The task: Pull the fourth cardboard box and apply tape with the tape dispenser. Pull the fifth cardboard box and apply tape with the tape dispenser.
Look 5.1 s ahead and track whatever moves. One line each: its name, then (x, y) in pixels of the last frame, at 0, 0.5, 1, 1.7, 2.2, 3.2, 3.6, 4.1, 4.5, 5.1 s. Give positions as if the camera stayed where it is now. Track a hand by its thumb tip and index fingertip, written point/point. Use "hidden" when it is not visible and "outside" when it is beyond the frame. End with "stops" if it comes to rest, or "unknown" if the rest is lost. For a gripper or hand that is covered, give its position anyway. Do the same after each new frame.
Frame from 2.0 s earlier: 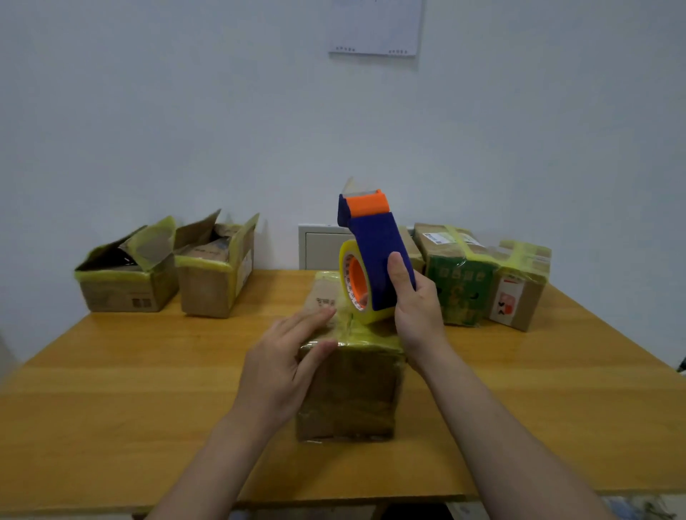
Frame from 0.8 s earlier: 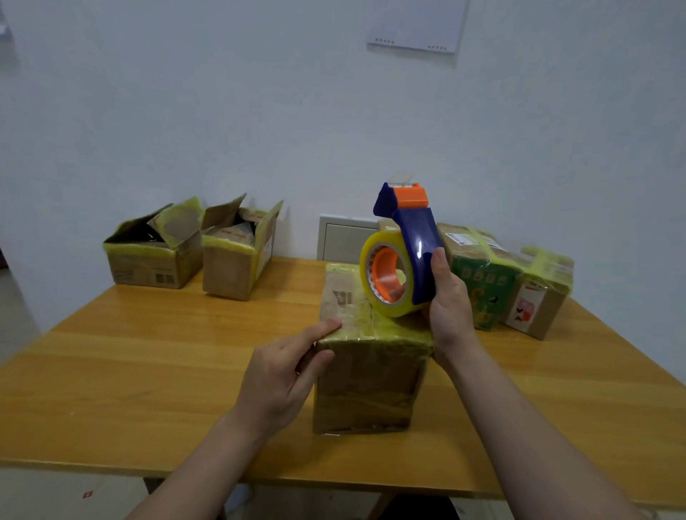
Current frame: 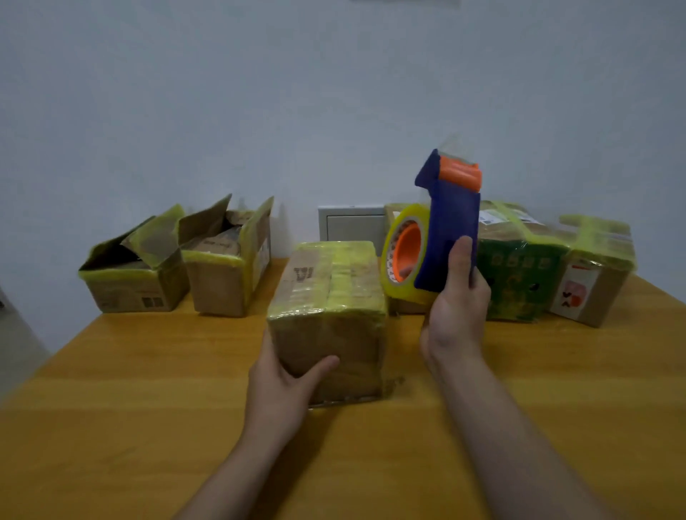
blue and orange tape dispenser: (436, 231) (416, 302) (392, 308) (362, 324) (361, 328) (531, 256) (519, 264) (471, 281) (456, 282) (432, 313)
taped brown cardboard box: (330, 319) (347, 271) (355, 253) stops
narrow cardboard box with white shipping label: (227, 261) (227, 261) (227, 261) (232, 248) (214, 315) (404, 394) (408, 397) (407, 406) (404, 407) (409, 418)
left hand: (338, 363)/(303, 317) (348, 299)/(313, 268) (361, 282)/(330, 264) (253, 246)/(235, 239) (227, 291)/(214, 311) (355, 338)/(297, 269) (323, 317)/(324, 293) (331, 336)/(342, 338) (343, 338)/(340, 345) (319, 307)/(318, 325)
right hand: (460, 245)/(429, 244) (427, 308)/(410, 310) (407, 316)/(389, 316) (377, 323)/(362, 327) (378, 325)/(361, 325) (596, 256)/(525, 292) (566, 259)/(520, 271) (507, 219)/(473, 256) (482, 224)/(461, 252) (428, 263)/(424, 287)

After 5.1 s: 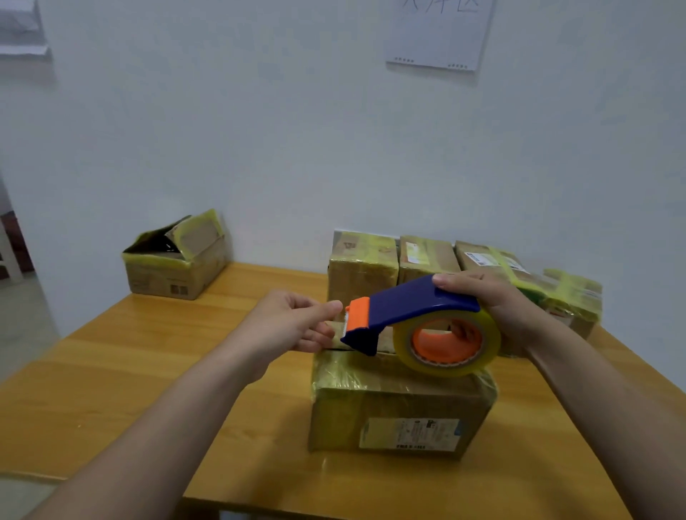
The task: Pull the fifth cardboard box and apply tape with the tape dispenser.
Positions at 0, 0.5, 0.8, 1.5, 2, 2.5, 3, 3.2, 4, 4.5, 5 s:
blue and orange tape dispenser: (427, 319) (423, 317) (421, 317) (423, 317) (426, 312) (417, 315) (415, 317) (409, 312) (431, 320) (465, 327) (458, 321)
narrow cardboard box with white shipping label: (399, 399) (399, 399) (399, 399) (399, 399) (399, 399) (401, 396) (400, 401) (398, 404) (398, 403) (386, 400) (382, 400)
left hand: (340, 305)/(335, 321) (331, 326)/(327, 336) (334, 319)/(327, 331) (328, 324)/(320, 335) (327, 325)/(319, 336) (329, 329)/(311, 327) (379, 411)/(344, 300) (357, 406)/(351, 319) (344, 411)/(339, 330) (337, 412)/(342, 302) (376, 411)/(368, 317)
right hand: (429, 281)/(423, 300) (426, 275)/(417, 289) (429, 269)/(413, 286) (438, 268)/(423, 291) (429, 260)/(430, 283) (407, 261)/(403, 292) (405, 264)/(403, 291) (405, 259)/(402, 274) (443, 269)/(428, 290) (466, 272)/(452, 293) (464, 267)/(451, 290)

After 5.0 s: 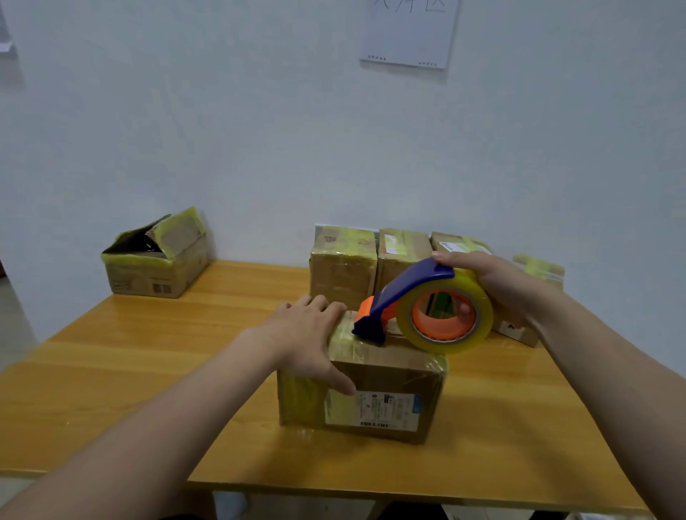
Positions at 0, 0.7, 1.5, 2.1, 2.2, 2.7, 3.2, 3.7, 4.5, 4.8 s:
blue and orange tape dispenser: (429, 303) (445, 311) (467, 320) (486, 320) (502, 322) (451, 321) (444, 316) (448, 317) (445, 345) (450, 292)
narrow cardboard box with white shipping label: (362, 380) (335, 375) (314, 370) (304, 370) stops
left hand: (356, 390)/(348, 305) (380, 386)/(364, 288) (355, 392)/(347, 308) (399, 389)/(386, 315) (399, 389)/(387, 314) (401, 398)/(387, 315) (403, 396)/(385, 315) (401, 396)/(386, 313) (416, 390)/(400, 300) (402, 389)/(407, 333)
right hand: (431, 253)/(422, 275) (446, 267)/(435, 281) (472, 276)/(459, 290) (495, 286)/(479, 293) (511, 284)/(491, 294) (408, 280)/(444, 301) (405, 271)/(420, 290) (402, 277)/(429, 293) (403, 303)/(416, 322) (441, 248)/(471, 278)

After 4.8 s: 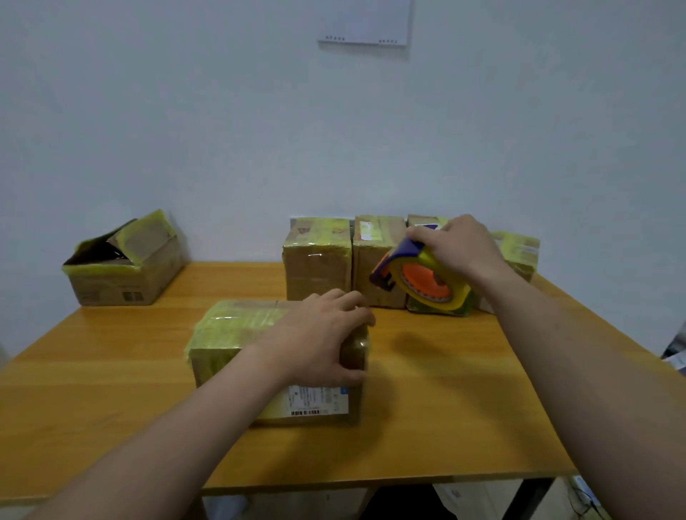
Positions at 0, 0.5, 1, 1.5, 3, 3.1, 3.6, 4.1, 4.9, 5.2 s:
blue and orange tape dispenser: (419, 272) (399, 269) (409, 259) (349, 247) (336, 260) (339, 259) (361, 261) (408, 279) (367, 278) (353, 282)
narrow cardboard box with white shipping label: (278, 363) (277, 363) (276, 363) (285, 364) (292, 366) (289, 361) (285, 343) (313, 348) (289, 353) (289, 353)
left hand: (376, 374)/(380, 318) (379, 386)/(375, 347) (380, 364)/(373, 283) (358, 364)/(334, 284) (275, 388)/(245, 316) (270, 382)/(248, 312) (365, 370)/(329, 297) (312, 372)/(326, 315) (278, 267)/(299, 282) (279, 292)/(294, 293)
right hand: (408, 229)/(438, 257) (427, 232)/(409, 259) (446, 230)/(426, 255) (383, 218)/(352, 242) (354, 245)/(336, 270) (353, 244)/(334, 268) (393, 246)/(364, 247) (430, 236)/(412, 257) (386, 236)/(371, 254) (376, 244)/(353, 259)

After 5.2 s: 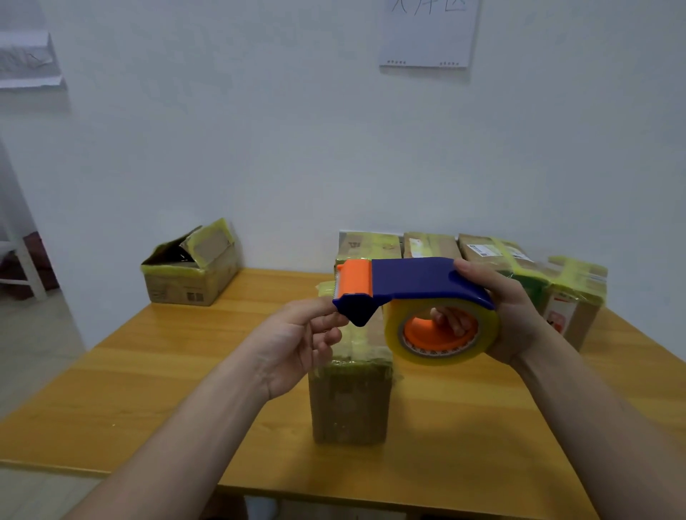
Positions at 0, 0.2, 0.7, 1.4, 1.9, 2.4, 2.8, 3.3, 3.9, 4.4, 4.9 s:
blue and orange tape dispenser: (422, 303) (421, 304) (446, 330) (438, 332) (443, 337) (450, 345) (453, 351) (487, 354) (486, 352) (484, 355) (461, 375)
left hand: (347, 308)/(357, 308) (335, 320)/(343, 319) (315, 343)/(309, 353) (313, 356)/(306, 362) (320, 361)/(289, 361) (345, 325)/(356, 314) (368, 328)/(376, 305) (390, 336)/(375, 311) (389, 341)/(376, 311) (387, 341)/(376, 313) (411, 349)/(371, 313)
right hand: (451, 269)/(421, 280) (446, 267)/(424, 289) (454, 289)/(447, 319) (432, 291)/(432, 318) (434, 296)/(440, 325) (445, 305)/(448, 331) (455, 310)/(457, 340) (490, 315)/(495, 345) (465, 313)/(491, 341) (443, 298)/(488, 321) (425, 334)/(453, 353)

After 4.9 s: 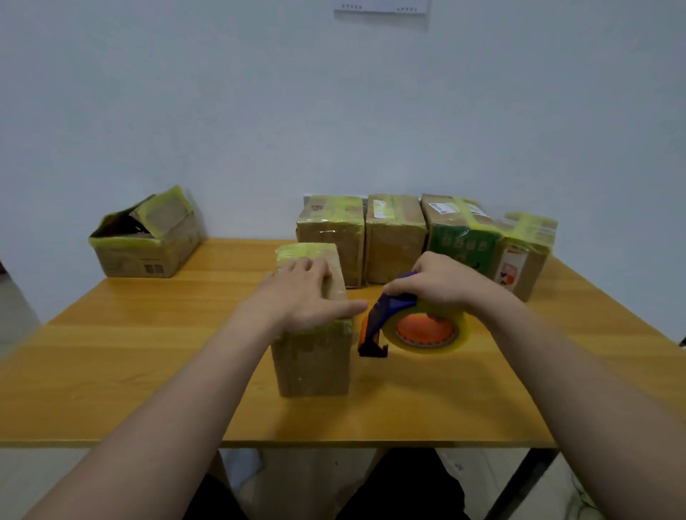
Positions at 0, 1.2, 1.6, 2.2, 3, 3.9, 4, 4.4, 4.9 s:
blue and orange tape dispenser: (413, 322) (332, 217) (328, 207) (323, 224) stops
narrow cardboard box with white shipping label: (312, 322) (306, 319) (323, 329) (330, 325) (331, 328) (329, 326) stops
left hand: (365, 300)/(329, 271) (359, 312)/(331, 299) (329, 324)/(315, 311) (269, 278)/(291, 275) (256, 285)/(280, 299) (292, 305)/(281, 284) (306, 314)/(284, 284) (301, 321)/(287, 286) (294, 319)/(300, 307)
right hand: (379, 286)/(406, 303) (356, 191)/(345, 205) (352, 189)/(339, 199) (340, 212)/(328, 227) (341, 217)/(328, 229) stops

